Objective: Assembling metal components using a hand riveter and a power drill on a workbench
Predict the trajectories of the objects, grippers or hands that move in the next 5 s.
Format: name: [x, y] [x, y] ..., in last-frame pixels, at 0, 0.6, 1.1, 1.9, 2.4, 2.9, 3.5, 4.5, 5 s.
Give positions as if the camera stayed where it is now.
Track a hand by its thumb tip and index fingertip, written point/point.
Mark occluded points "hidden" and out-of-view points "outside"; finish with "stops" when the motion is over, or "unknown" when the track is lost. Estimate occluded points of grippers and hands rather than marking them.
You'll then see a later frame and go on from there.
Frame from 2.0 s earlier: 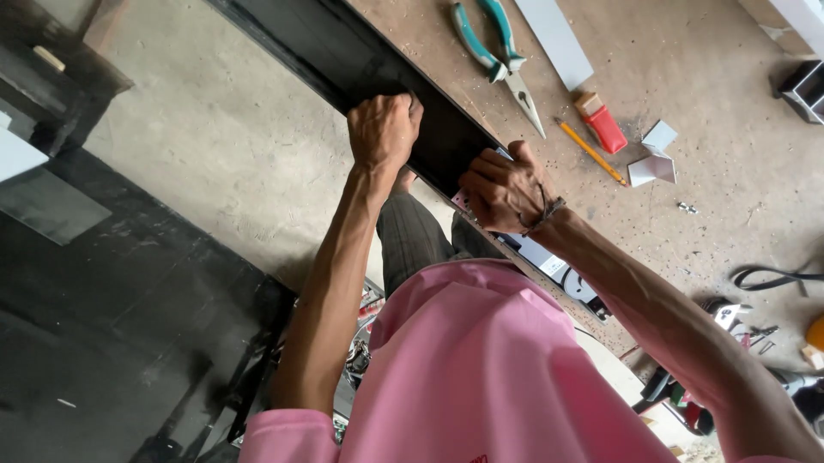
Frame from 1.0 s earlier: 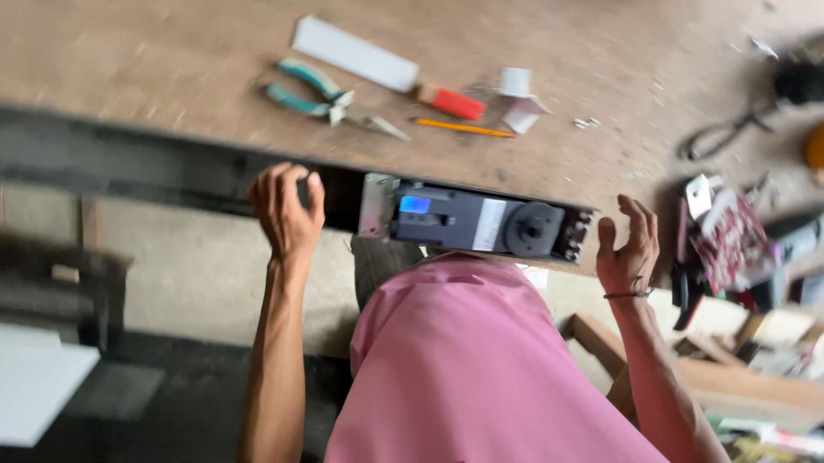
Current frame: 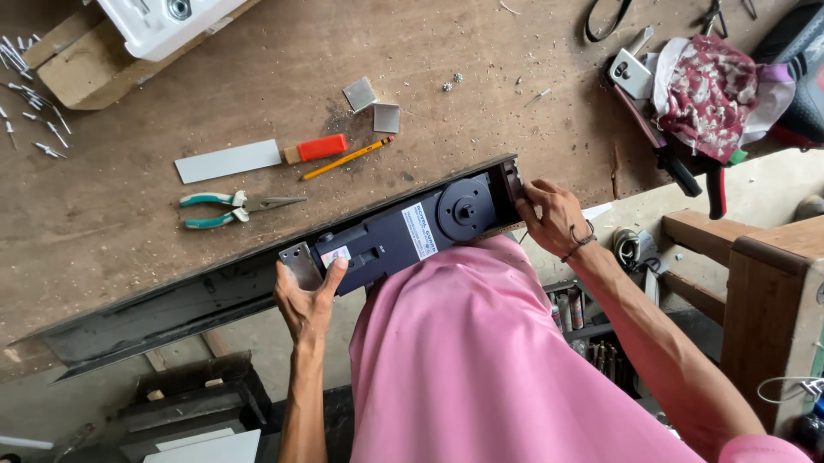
long black metal channel: [283, 277] [291, 272] [298, 269] [291, 264] [278, 273] [302, 261] [300, 261] [271, 270] [270, 270]
dark door closer unit: [406, 234] [415, 232] [421, 231] [417, 220] stops
left hand: [342, 263]/[305, 269] [350, 251]/[320, 256] [356, 246]/[323, 257] [285, 245]/[277, 241] [277, 240]/[269, 246] [282, 248]/[270, 248] [285, 247]/[271, 246] [280, 246]/[277, 238] [274, 241]/[272, 234]
right hand: [520, 203]/[520, 193] [521, 203]/[522, 204] [515, 207]/[520, 195] [390, 230]/[385, 199] [337, 242]/[336, 222] [293, 286]/[301, 301] [291, 288]/[287, 309] [342, 226]/[337, 205] [351, 198]/[348, 172]

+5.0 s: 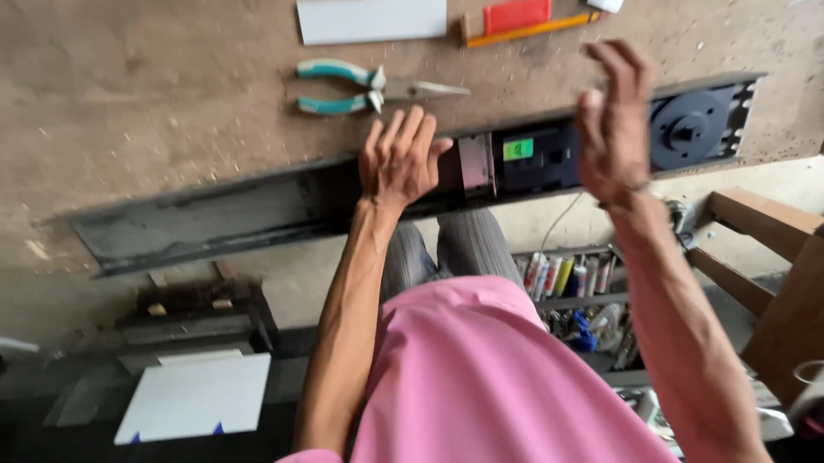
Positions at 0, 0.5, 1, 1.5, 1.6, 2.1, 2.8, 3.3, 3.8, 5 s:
long black metal channel: [425, 177] [466, 192] [499, 192] [466, 167] [469, 177] [529, 184] [519, 169] [518, 166] [468, 175] [453, 188]
dark door closer unit: [599, 147] [601, 141] [601, 144] [595, 137] [568, 147] [591, 146] [584, 144] [582, 142] [560, 146] [596, 137]
left hand: [451, 135]/[425, 129] [511, 181]/[493, 165] [507, 181]/[501, 165] [510, 179]/[484, 164] [518, 180]/[485, 166] [533, 184]/[484, 195] [535, 183]/[485, 191] [529, 183]/[481, 191] [530, 182]/[480, 190] [523, 180]/[486, 184]
right hand: [596, 84]/[585, 45] [695, 159]/[754, 123] [717, 155]/[759, 122] [755, 152]/[747, 117] [760, 144]/[757, 116] [695, 138]/[717, 139] [682, 124]/[681, 149] [686, 126]/[683, 152] [807, 117]/[794, 129] [671, 129]/[694, 129]

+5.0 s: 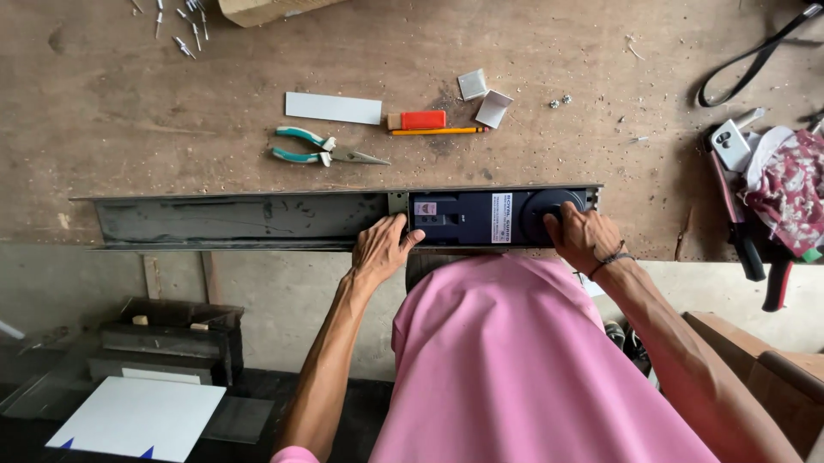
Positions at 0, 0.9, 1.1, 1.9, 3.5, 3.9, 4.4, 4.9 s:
left hand: [422, 233]/[401, 234] [418, 244]/[415, 195] [420, 244]/[415, 194] [467, 219]/[455, 199] outside outside outside outside
right hand: [548, 220]/[568, 224] [551, 222]/[568, 222] [551, 221]/[566, 223] [634, 204]/[652, 187] outside [794, 137]/outside [715, 193]/[740, 179] outside

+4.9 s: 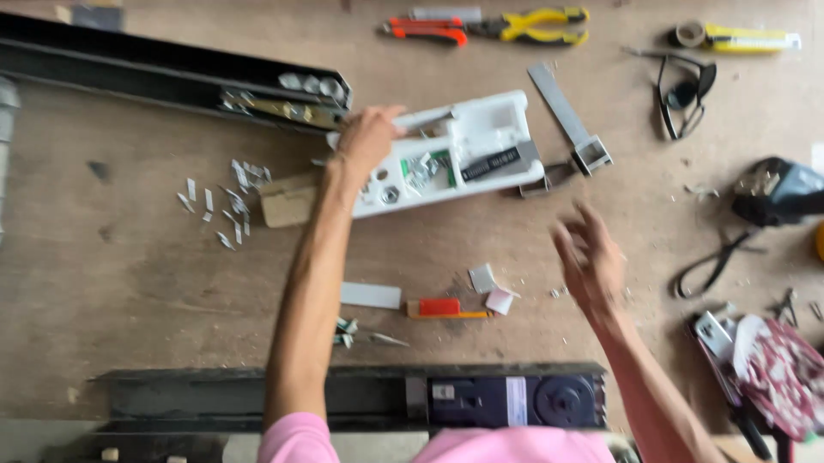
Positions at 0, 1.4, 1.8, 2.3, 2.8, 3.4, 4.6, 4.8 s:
white foam parts tray: [438, 154] [566, 238] stops
silver open-ended wrench: [425, 125] [425, 125] [567, 198] [571, 202] [558, 201] [564, 203] [567, 213] [567, 213]
left hand: [398, 130]/[403, 118] [528, 194]/[531, 204] [544, 218]/[552, 215] [535, 212]/[543, 212] [555, 220]/[549, 219] [563, 210]/[560, 210] [566, 206]/[556, 212] [572, 212]/[563, 215]
right hand: [556, 230]/[579, 200] [581, 224]/[582, 217] [589, 189]/[587, 192] [594, 204]/[597, 191] [575, 200]/[578, 191] [578, 183]/[584, 188] [596, 195]/[592, 180] [586, 237]/[585, 235]

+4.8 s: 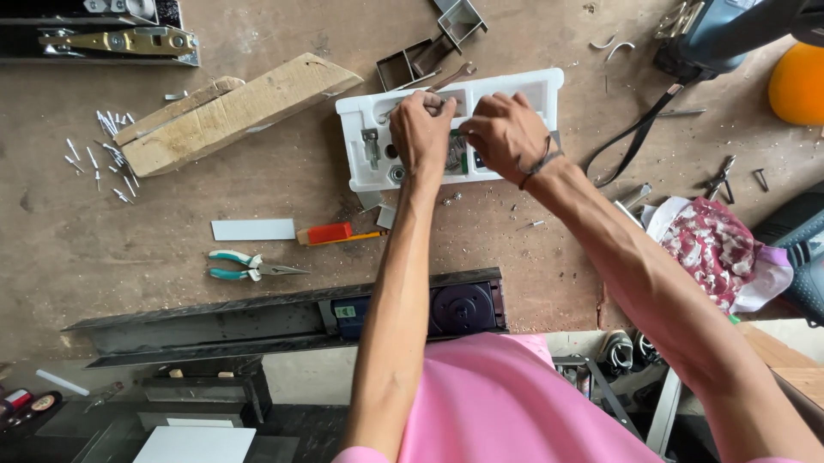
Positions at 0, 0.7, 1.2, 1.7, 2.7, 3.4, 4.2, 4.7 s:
short silver bolts: [435, 108] [436, 233] stops
small silver screw: hidden hidden hidden hidden [585, 252] [539, 266] [482, 263] [471, 279]
left hand: [451, 104]/[444, 110] [446, 238]/[443, 230] [430, 183]/[435, 177] [429, 162]/[435, 160] [441, 163]/[443, 170] [447, 163]/[436, 175] [475, 260]/[477, 258] [471, 280]/[472, 270]
right hand: [469, 132]/[466, 130] [459, 146]/[465, 148] [459, 143]/[453, 138] [468, 157]/[453, 153] [577, 255]/[583, 242] [538, 272]/[546, 258] [478, 272]/[484, 260] [461, 285]/[468, 278]

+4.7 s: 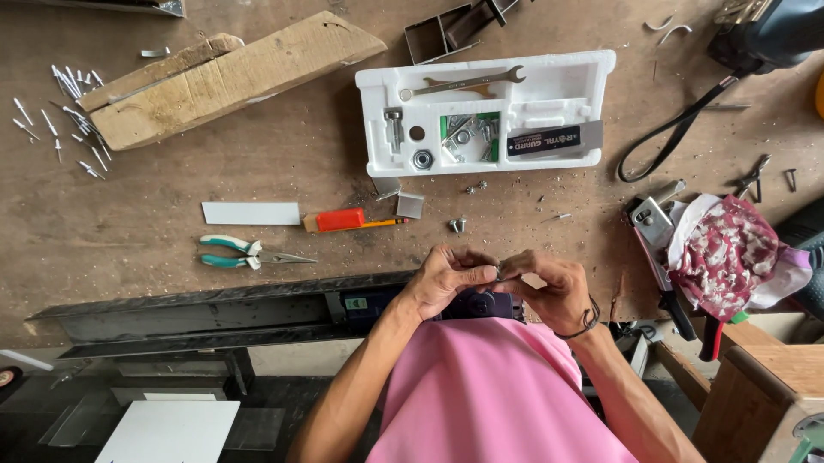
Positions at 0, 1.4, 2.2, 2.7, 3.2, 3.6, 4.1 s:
small silver screw: [500, 274] [541, 235] [611, 327] [581, 347] [531, 319] [521, 332] [521, 342]
small metal washer: hidden hidden hidden hidden [526, 307] [518, 332] [519, 339]
left hand: [497, 274]/[497, 263] [446, 139]/[452, 139] [450, 118]/[445, 127] [455, 129]/[450, 129] [525, 300]/[528, 295] [514, 327]/[522, 324] [514, 351]/[527, 352]
right hand: [493, 283]/[501, 276] [536, 244]/[544, 241] [602, 330]/[612, 332] [572, 358]/[583, 357] [529, 334]/[536, 325] [519, 334]/[524, 326] [513, 337]/[523, 322]

